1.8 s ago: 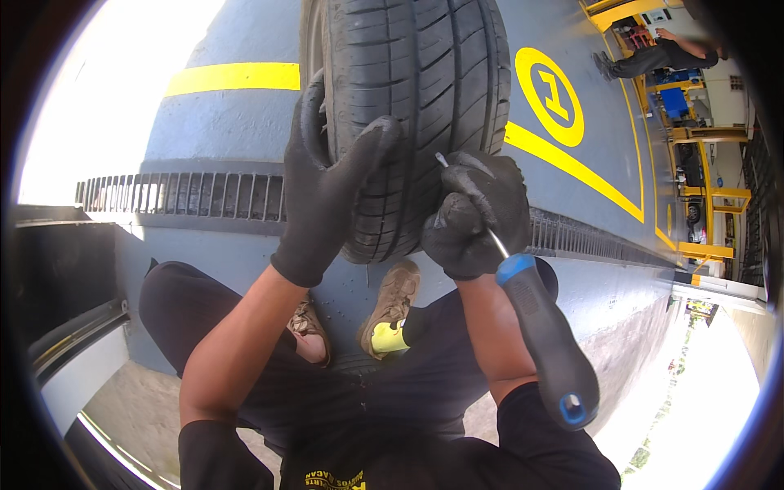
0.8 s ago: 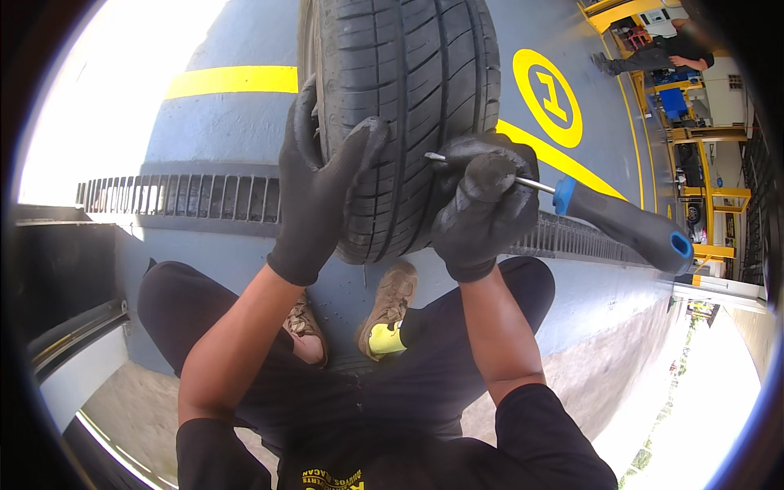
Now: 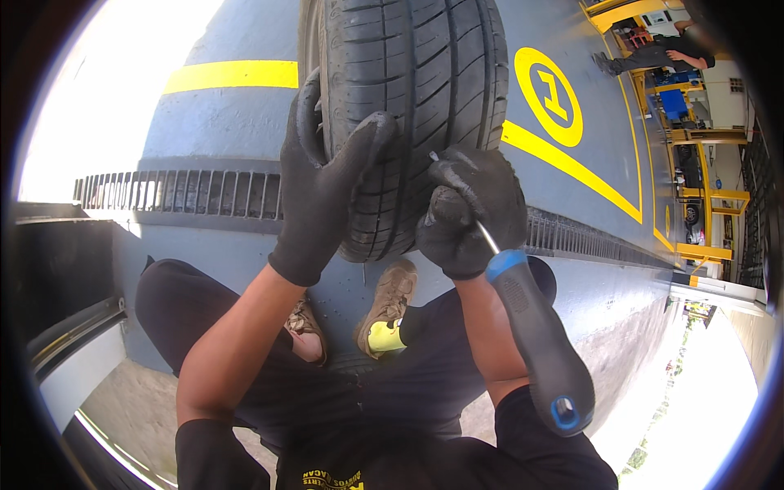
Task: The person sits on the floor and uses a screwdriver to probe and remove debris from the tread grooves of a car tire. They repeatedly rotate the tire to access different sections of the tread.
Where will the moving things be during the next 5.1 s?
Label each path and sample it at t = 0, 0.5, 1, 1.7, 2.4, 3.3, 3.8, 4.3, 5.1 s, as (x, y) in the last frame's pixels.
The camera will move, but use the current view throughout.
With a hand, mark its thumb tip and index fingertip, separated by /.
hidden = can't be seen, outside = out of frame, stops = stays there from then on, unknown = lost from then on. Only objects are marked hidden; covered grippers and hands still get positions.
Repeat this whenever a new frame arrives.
black car tire on wheel: (404, 110) (410, 104) (408, 106) (421, 88) (424, 82) (404, 99) (409, 98) (409, 104) (412, 109)
screwdriver with black and blue handle: (510, 269) (588, 188) (525, 254) (528, 136) (165, 130) (206, 219) (277, 304) (293, 316) (294, 317)
left hand: (385, 130)/(339, 75) (377, 129)/(342, 75) (380, 128)/(340, 78) (346, 105)/(325, 46) (201, 146)/(221, 94) (240, 220)/(245, 192) (302, 257)/(316, 211) (359, 303)/(302, 215) (315, 254)/(310, 207)
right hand: (417, 192)/(440, 164) (520, 155)/(485, 143) (454, 185)/(441, 162) (429, 147)/(421, 140) (461, 83)/(508, 53) (474, 93)/(505, 61) (462, 92)/(507, 62) (462, 93)/(506, 63) (473, 94)/(510, 57)

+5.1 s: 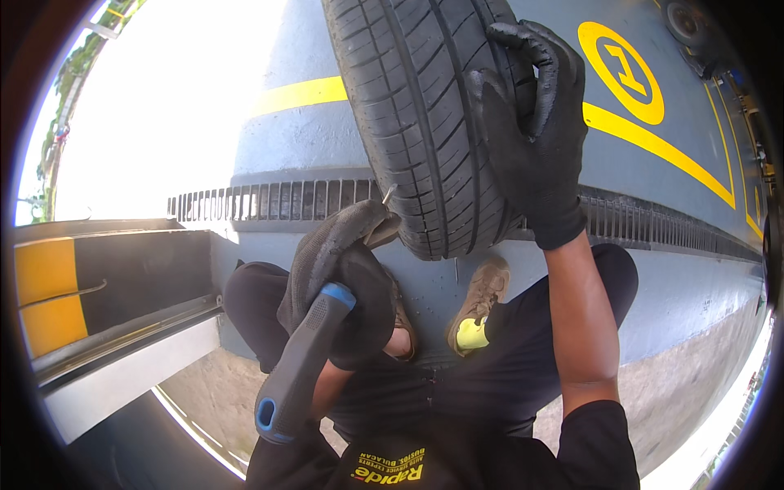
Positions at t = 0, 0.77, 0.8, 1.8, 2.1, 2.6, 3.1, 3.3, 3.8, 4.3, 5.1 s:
black car tire on wheel: (431, 108) (431, 113) (430, 113) (430, 114) (425, 109) (426, 105) (428, 107) (431, 108) (426, 113) (432, 104) (418, 75)
screwdriver with black and blue handle: (336, 300) (288, 235) (311, 216) (307, 287) (314, 297) (313, 300) (328, 307) (301, 221) (331, 304) (366, 306) (533, 214)
left hand: (353, 247)/(350, 208) (340, 222)/(345, 191) (347, 217)/(353, 189) (329, 243)/(341, 209) (329, 253)/(342, 221) (329, 251)/(348, 215) (345, 258)/(348, 221) (352, 224)/(350, 192) (354, 257)/(363, 217) (418, 277)/(410, 240) (464, 204)/(377, 123)
right hand: (489, 78)/(506, 31) (485, 86)/(504, 37) (484, 85)/(502, 37) (485, 84)/(502, 38) (481, 87)/(512, 43) (489, 85)/(515, 42) (485, 83)/(503, 37) (492, 81)/(507, 36) (486, 85)/(500, 41) (492, 94)/(520, 53) (503, 165)/(505, 165)

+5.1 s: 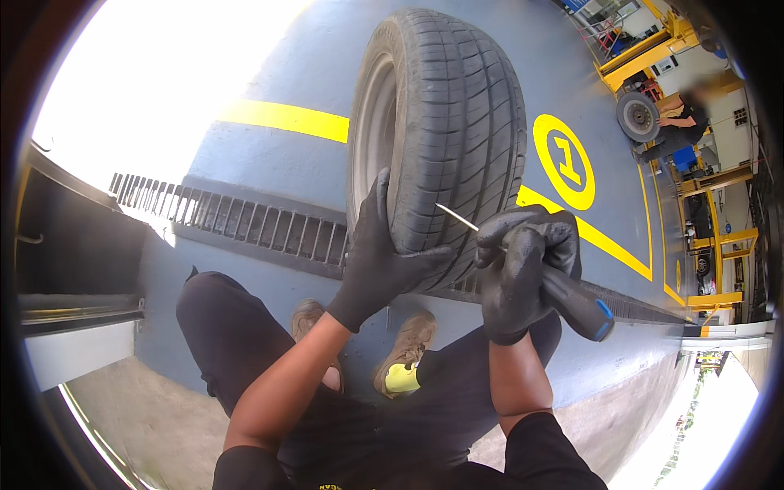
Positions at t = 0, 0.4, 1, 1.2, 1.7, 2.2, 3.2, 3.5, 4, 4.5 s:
black car tire on wheel: (437, 145) (434, 143) (436, 144) (435, 143) (442, 144) (435, 142) (448, 158) (443, 159) (438, 151) (448, 152)
screwdriver with black and blue handle: (529, 265) (525, 244) (501, 283) (529, 222) (510, 277) (476, 299) (512, 312) (489, 316) (534, 224) (517, 294)
left hand: (446, 256)/(386, 172) (440, 243)/(383, 174) (444, 256)/(392, 192) (439, 250)/(383, 188) (447, 249)/(396, 191) (444, 253)/(393, 191) (436, 250)/(398, 198) (429, 251)/(394, 199) (423, 254)/(390, 200) (434, 248)/(394, 192)
right hand: (517, 233)/(515, 233) (484, 208)/(477, 208) (482, 212)/(449, 222) (501, 185)/(459, 205) (467, 228)/(463, 218) (438, 245)/(447, 228) (474, 271)/(485, 256) (467, 264)/(481, 254) (467, 223)/(468, 231) (484, 242)/(490, 236)

